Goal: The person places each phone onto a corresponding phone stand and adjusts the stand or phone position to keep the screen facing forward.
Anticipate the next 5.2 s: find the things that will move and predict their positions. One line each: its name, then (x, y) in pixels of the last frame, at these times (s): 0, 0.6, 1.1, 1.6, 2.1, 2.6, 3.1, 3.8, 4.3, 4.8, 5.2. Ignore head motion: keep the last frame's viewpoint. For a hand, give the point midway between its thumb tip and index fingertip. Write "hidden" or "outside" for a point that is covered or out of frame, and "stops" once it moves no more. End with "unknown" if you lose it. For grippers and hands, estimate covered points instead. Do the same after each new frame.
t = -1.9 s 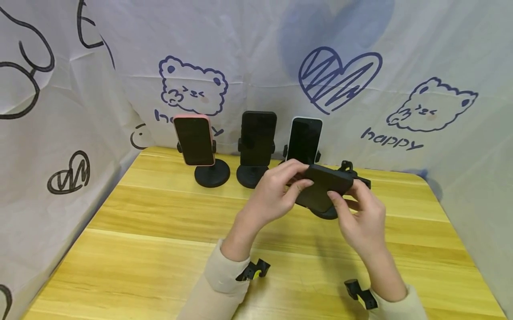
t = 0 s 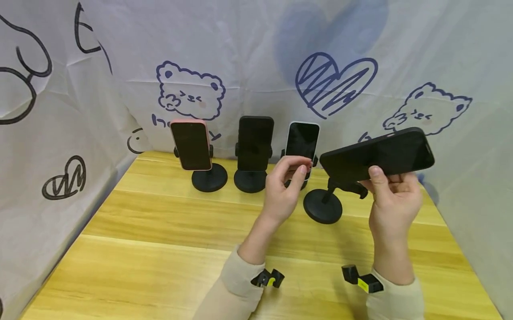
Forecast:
black smartphone: (377, 157) (388, 157) (381, 162) (381, 164) (381, 165) (380, 165) (377, 166) (371, 167) (366, 163) stops
left hand: (304, 165) (329, 176) (330, 180) (329, 180) (330, 181) (328, 179) (326, 178) stops
right hand: (367, 163) (382, 160) (375, 163) (365, 167) (364, 171) (365, 173) (363, 173) (359, 174) (354, 168) (370, 154) (368, 155)

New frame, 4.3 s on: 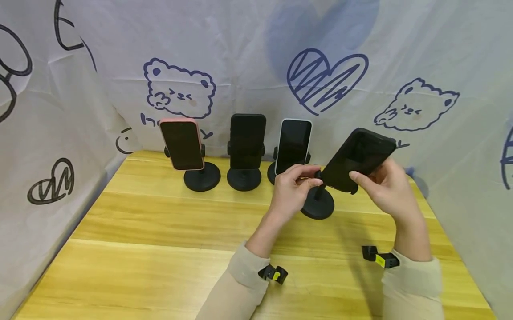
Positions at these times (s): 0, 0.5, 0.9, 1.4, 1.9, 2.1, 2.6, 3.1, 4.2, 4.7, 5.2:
black smartphone: (358, 160) (356, 160) (354, 160) (350, 162) (350, 163) (349, 163) (349, 164) (348, 166) (338, 180) (337, 179) (342, 178)
right hand: (346, 165) (361, 152) (360, 152) (353, 154) (353, 155) (352, 155) (352, 157) (351, 160) (340, 174) stops

